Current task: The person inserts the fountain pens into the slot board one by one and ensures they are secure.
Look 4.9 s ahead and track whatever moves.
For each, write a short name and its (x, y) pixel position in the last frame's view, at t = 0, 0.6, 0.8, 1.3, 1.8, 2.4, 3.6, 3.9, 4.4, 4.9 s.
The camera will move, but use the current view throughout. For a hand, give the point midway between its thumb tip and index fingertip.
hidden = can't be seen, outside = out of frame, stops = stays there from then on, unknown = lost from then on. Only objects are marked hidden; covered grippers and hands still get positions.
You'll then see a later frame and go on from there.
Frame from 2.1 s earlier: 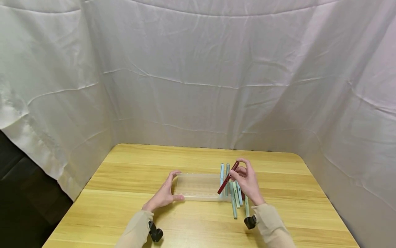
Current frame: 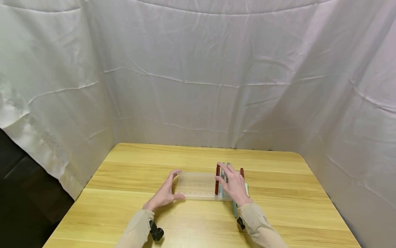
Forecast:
pale green fountain pen: (246, 188) (246, 188) (246, 188) (246, 188) (246, 188) (246, 188) (250, 207) (249, 207) (250, 209) (252, 211)
right hand: (217, 170) (217, 169) (217, 169) (226, 170) (248, 176) (249, 181) (247, 188) stops

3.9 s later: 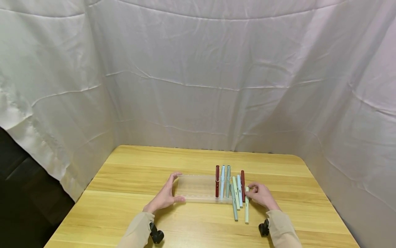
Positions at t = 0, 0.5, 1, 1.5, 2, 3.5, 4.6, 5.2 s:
pale green fountain pen: (247, 205) (248, 206) (250, 207) (251, 207) (251, 206) (245, 194) (223, 183) (220, 181)
right hand: (248, 191) (249, 192) (248, 193) (248, 192) (250, 191) (243, 175) (229, 174) (228, 170)

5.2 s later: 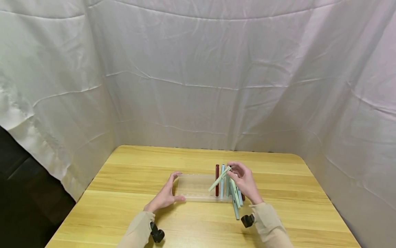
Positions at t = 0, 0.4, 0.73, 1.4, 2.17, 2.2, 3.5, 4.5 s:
pale green fountain pen: (220, 179) (219, 181) (217, 182) (215, 183) (213, 182) stops
right hand: (228, 169) (224, 168) (221, 170) (218, 171) (214, 171) (214, 171) (222, 170) (245, 184)

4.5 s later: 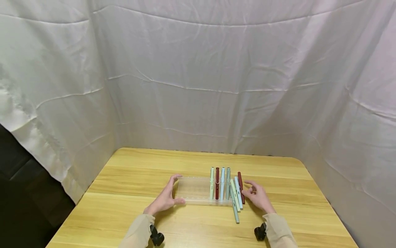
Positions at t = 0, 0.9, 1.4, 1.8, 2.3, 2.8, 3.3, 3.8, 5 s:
dark red fountain pen: (241, 187) (242, 189) (244, 191) (244, 190) (246, 192) (246, 192) (246, 195) (247, 196) (242, 192)
right hand: (245, 187) (244, 187) (244, 187) (243, 187) (244, 186) (243, 184) (243, 182) (244, 181) (239, 178)

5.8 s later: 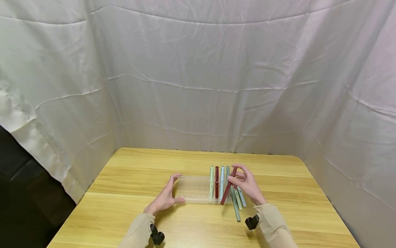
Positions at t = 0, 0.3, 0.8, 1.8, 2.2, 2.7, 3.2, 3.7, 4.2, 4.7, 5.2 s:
dark red fountain pen: (229, 186) (224, 186) (219, 179) (214, 178) (210, 181) (207, 183) stops
right hand: (231, 172) (227, 174) (223, 176) (217, 167) (212, 171) (209, 173) (208, 172) (207, 172) (213, 172) (240, 180) (241, 185)

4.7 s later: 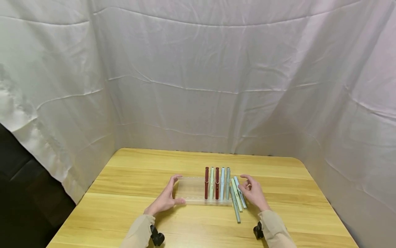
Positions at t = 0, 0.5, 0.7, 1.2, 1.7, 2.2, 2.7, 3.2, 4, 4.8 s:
light blue fountain pen: (241, 192) (241, 192) (241, 192) (240, 193) (242, 194) (242, 196) (244, 197) (246, 201) (248, 204) (250, 197)
right hand: (240, 181) (241, 186) (240, 187) (240, 188) (241, 187) (241, 188) (242, 188) (242, 189) (244, 188) (242, 180)

